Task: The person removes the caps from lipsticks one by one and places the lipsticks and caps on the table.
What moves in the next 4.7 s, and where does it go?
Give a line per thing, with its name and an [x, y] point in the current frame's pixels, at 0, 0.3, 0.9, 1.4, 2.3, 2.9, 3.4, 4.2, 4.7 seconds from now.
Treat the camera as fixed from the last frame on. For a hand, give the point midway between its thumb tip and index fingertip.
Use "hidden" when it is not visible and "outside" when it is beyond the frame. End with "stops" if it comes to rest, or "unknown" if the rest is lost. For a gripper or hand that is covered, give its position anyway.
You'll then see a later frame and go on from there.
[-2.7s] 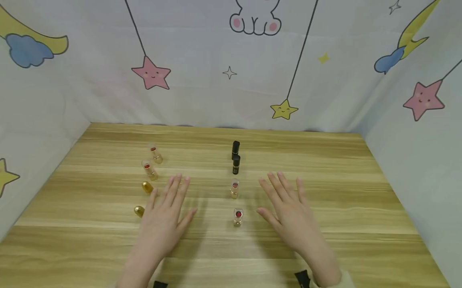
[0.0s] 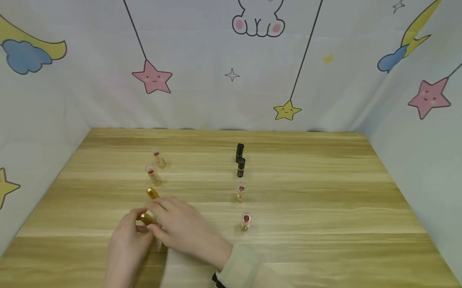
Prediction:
gold lipstick cap: [146, 218] [146, 218] [142, 219] [142, 217] [155, 212] [161, 209] [162, 209] stops
right hand: [145, 214] [141, 216] [137, 217] [139, 218] [148, 208] [156, 205] [159, 204] stops

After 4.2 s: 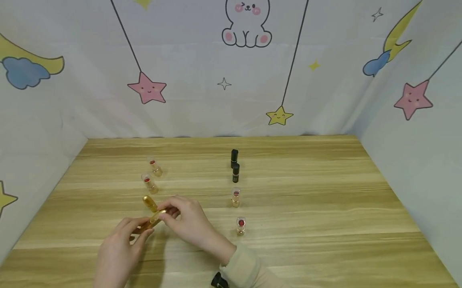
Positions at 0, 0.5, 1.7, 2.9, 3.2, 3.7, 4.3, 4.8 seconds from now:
left hand: [150, 222] [149, 223] [146, 229] [149, 230] [149, 233] stops
right hand: [156, 211] [158, 209] [161, 209] [158, 218] [159, 221] [161, 226] stops

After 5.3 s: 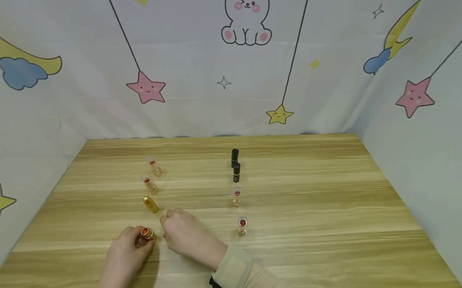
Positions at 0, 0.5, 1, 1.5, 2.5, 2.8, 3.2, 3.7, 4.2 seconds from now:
left hand: [151, 236] [142, 238] [134, 229] [136, 216] [144, 207] [145, 205] [145, 206] [146, 209] [147, 210]
right hand: [164, 229] [163, 230] [155, 222] [148, 208] [140, 202] [141, 202] stops

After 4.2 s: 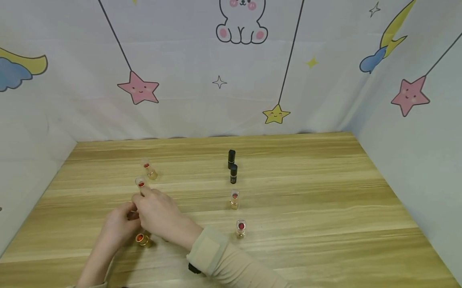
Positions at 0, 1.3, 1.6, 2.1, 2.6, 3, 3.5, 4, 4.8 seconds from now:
gold lipstick cap: hidden [151, 202] [151, 201] [153, 201] [153, 201] [152, 201] [153, 200] [155, 198] [159, 207]
right hand: [139, 207] [143, 200] [145, 200] [147, 201] [146, 201] [146, 201] [147, 200] [150, 197] [156, 202]

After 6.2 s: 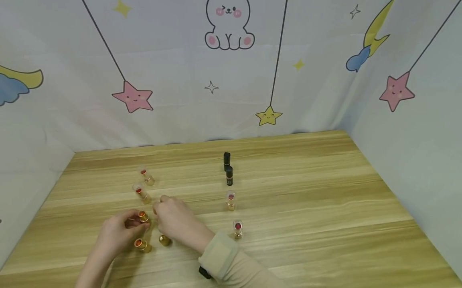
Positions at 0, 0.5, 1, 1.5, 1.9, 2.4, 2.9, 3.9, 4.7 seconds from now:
left hand: [146, 221] [146, 221] [146, 222] [146, 222] [141, 224] [135, 224] [135, 222] [136, 205] [138, 203]
right hand: [156, 215] [157, 219] [156, 219] [156, 219] [157, 220] [157, 220] [153, 214] [143, 195] [135, 199]

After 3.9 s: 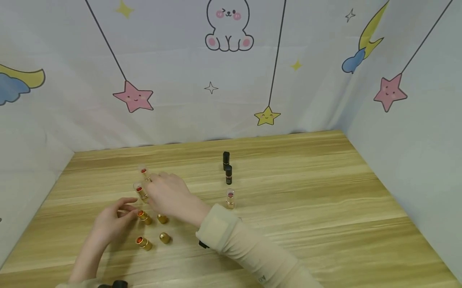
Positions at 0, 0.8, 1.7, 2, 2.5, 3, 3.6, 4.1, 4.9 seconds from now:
rose-gold lipstick base: [143, 194] hidden hidden hidden [133, 198] [138, 197] [140, 193] stops
clear lipstick cap: [139, 188] hidden hidden hidden hidden hidden [147, 186] [151, 184] [152, 183]
left hand: [136, 203] [139, 202] [142, 196] [143, 195] [141, 198] [143, 197] [143, 192] [145, 188] [146, 190]
right hand: [144, 193] [136, 198] [131, 186] [132, 188] [132, 190] [136, 190] [143, 183] [147, 180] [147, 180]

